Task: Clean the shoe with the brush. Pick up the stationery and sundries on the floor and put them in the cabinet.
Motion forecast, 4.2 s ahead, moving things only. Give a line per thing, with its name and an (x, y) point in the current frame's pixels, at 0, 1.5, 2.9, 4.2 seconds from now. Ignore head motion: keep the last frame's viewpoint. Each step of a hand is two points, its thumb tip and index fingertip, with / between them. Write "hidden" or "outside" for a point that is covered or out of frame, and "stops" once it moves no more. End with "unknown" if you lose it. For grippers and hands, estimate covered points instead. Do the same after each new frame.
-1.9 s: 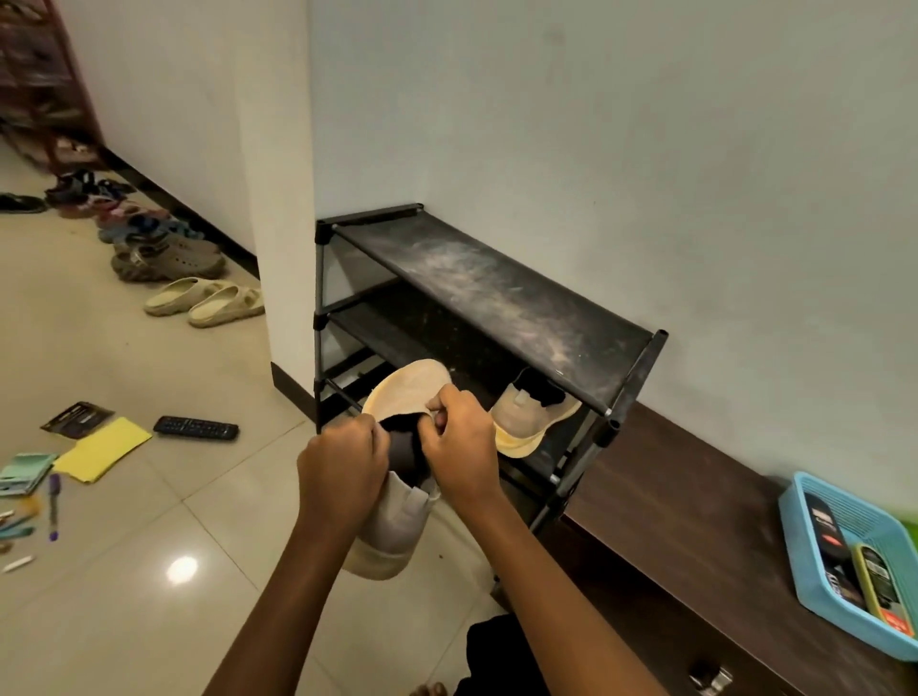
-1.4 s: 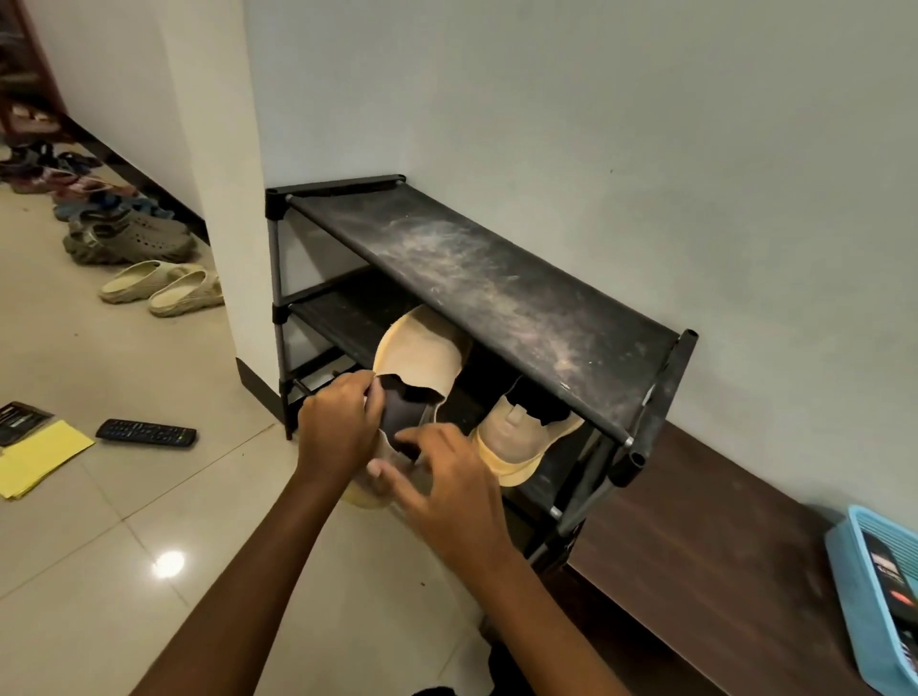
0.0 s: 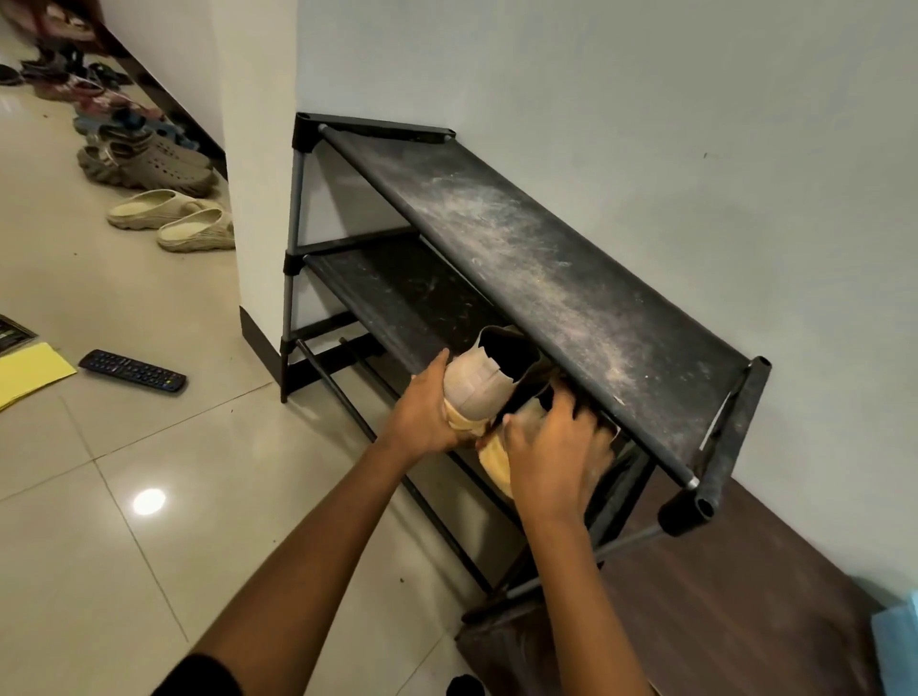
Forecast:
beige sneaker with yellow sole: (485, 376) (477, 400) stops
left hand: (490, 444)/(446, 353) (462, 486)/(430, 453) outside outside
right hand: (512, 412)/(559, 384) (510, 548)/(543, 508) (131, 623)/(103, 605) outside

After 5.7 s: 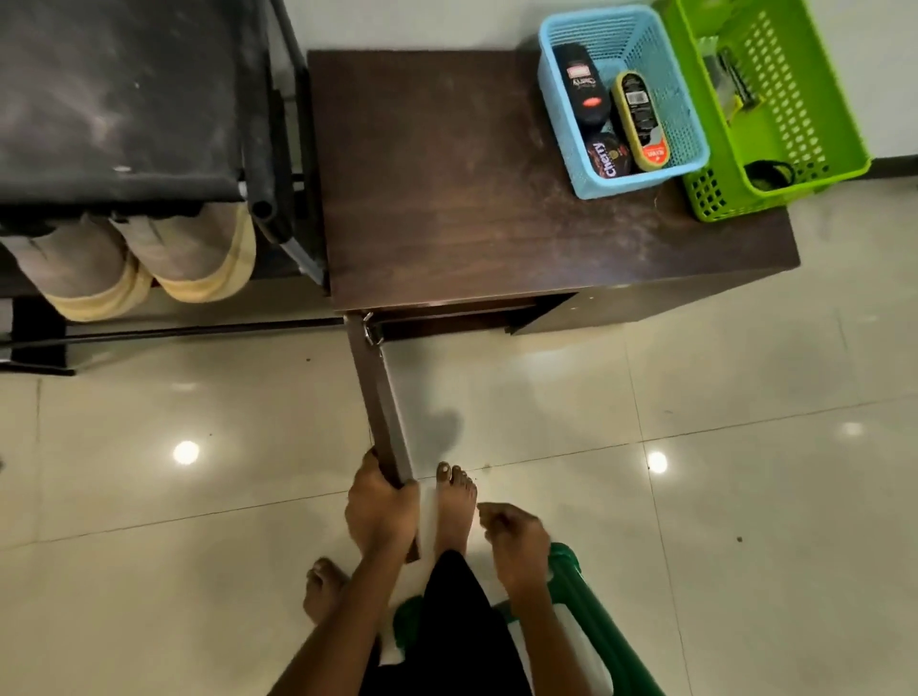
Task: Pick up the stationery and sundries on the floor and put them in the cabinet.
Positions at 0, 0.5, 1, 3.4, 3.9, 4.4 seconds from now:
dark brown cabinet door: (382, 423) (360, 420) stops
dark brown cabinet door: (645, 301) (653, 306) (659, 310) (743, 376) (743, 376) hidden
left hand: (412, 477)/(393, 456) (431, 444)/(390, 383) (475, 405)/(474, 369) (508, 403)/(518, 390) (248, 478)/(268, 449) outside

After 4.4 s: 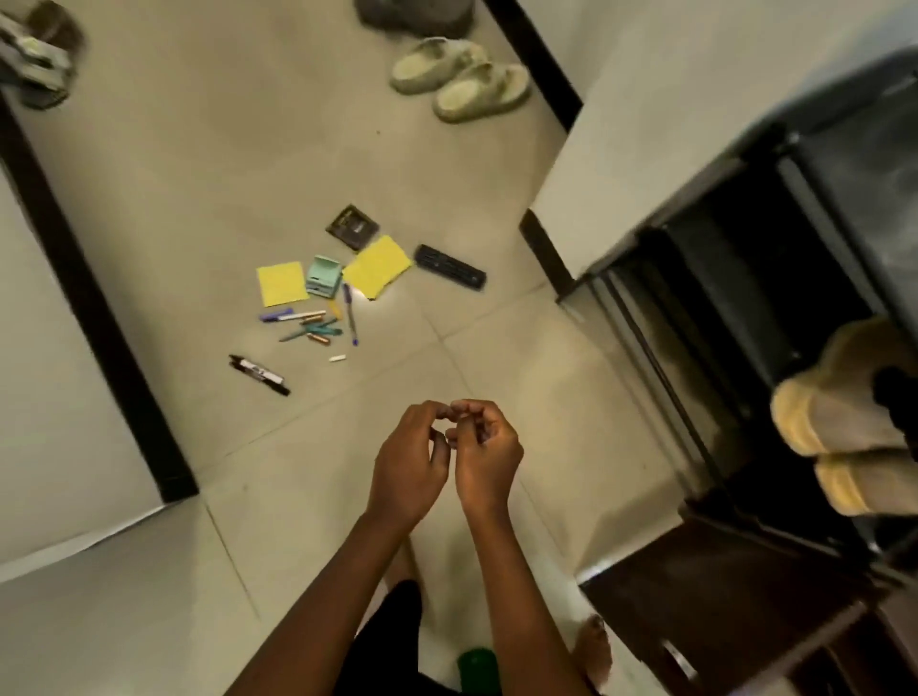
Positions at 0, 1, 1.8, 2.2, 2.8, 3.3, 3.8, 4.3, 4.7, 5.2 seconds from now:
blue ballpoint pen: (350, 313) (350, 313) (257, 332) (208, 396) (218, 399) (206, 381) (230, 368) (238, 374) (236, 373) (258, 340)
black and white markers: (260, 375) (260, 375) (260, 375) (273, 376) (274, 362) (257, 388) (275, 382) (283, 388) (277, 394) (280, 363)
bunch of white and teal pens and batteries: (311, 327) (311, 327) (311, 327) (311, 327) (311, 327) (313, 322) (309, 324) (324, 318) (318, 328) (337, 337)
left hand: (438, 435)/(452, 411) (289, 355)/(289, 349) (252, 352)/(253, 353) (212, 402)/(216, 392) (219, 378)/(225, 379) (215, 375)/(224, 371) (241, 365)/(250, 360) (253, 372)/(258, 365) (241, 366)/(259, 368) (277, 354)/(268, 352)
right hand: (469, 422)/(452, 409) (357, 312)/(359, 316) (279, 351)/(275, 343) (257, 383)/(268, 367) (251, 373)/(251, 358) (291, 335)/(292, 314) (291, 325)/(289, 313) (295, 320)/(306, 317) (295, 331)/(305, 324) (322, 336)/(330, 329)

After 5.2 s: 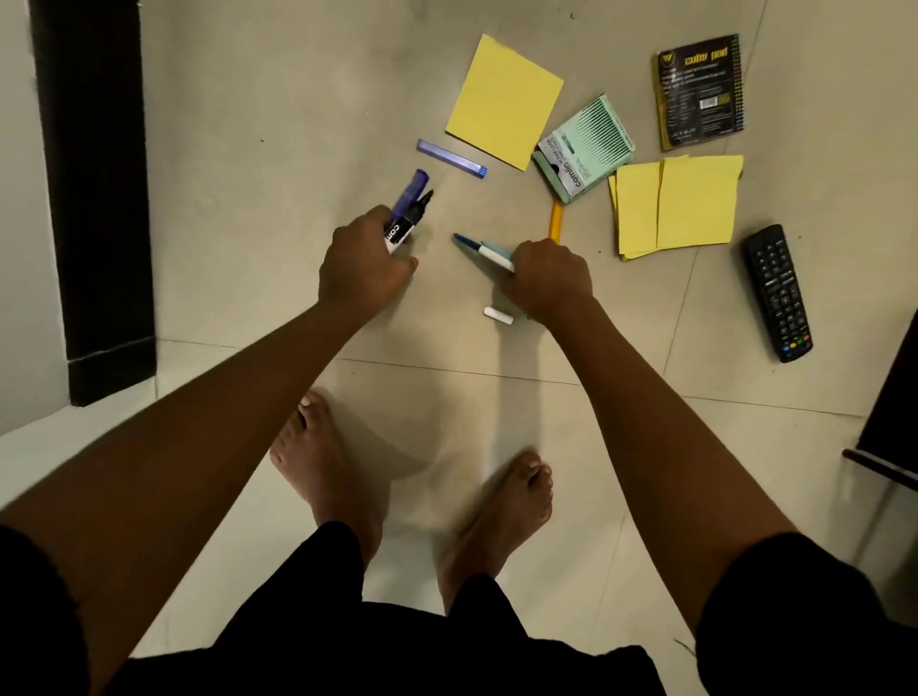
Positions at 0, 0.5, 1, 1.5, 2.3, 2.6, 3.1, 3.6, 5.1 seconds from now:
blue ballpoint pen: (402, 205) (470, 148) (455, 153) (416, 149) hidden hidden outside outside outside
black and white markers: (393, 237) (443, 174) (424, 170) (407, 194) hidden hidden outside outside outside
bunch of white and teal pens and batteries: (505, 261) (564, 194) (521, 270) (512, 278) hidden hidden hidden outside outside
small blue pencil lead case: (452, 158) (449, 169) (445, 180) (441, 193) hidden hidden outside outside outside
small orange stick: (556, 221) (544, 270) (531, 318) (499, 332) outside hidden outside hidden hidden
small white chalk piece: (498, 314) (498, 314) (498, 314) (495, 313) outside hidden outside outside outside
left hand: (417, 256)/(403, 236) (441, 180)/(442, 147) (424, 170)/(425, 148) (429, 221)/(430, 202) unknown
right hand: (505, 269)/(520, 261) (538, 206)/(580, 200) (503, 294)/(521, 283) (499, 297)/(505, 306) unknown

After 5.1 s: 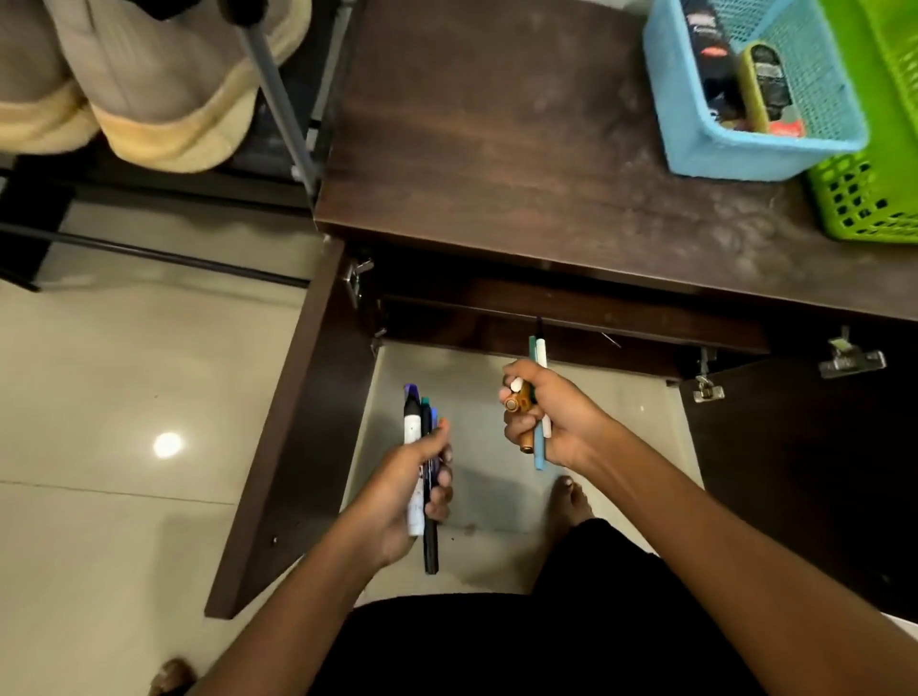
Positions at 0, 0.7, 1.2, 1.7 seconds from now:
black and white markers: (420, 474) (463, 381) (427, 283) (408, 279)
bunch of white and teal pens and batteries: (534, 399) (691, 433) (596, 424) (593, 336)
small white chalk piece: (516, 386) (664, 419) hidden hidden
left hand: (454, 426)/(451, 463) (488, 354)/(490, 375) (436, 255)/(448, 275) (430, 254)/(409, 258)
right hand: (502, 369)/(511, 383) (648, 397)/(664, 421) (596, 438)/(605, 436) (576, 338)/(581, 339)

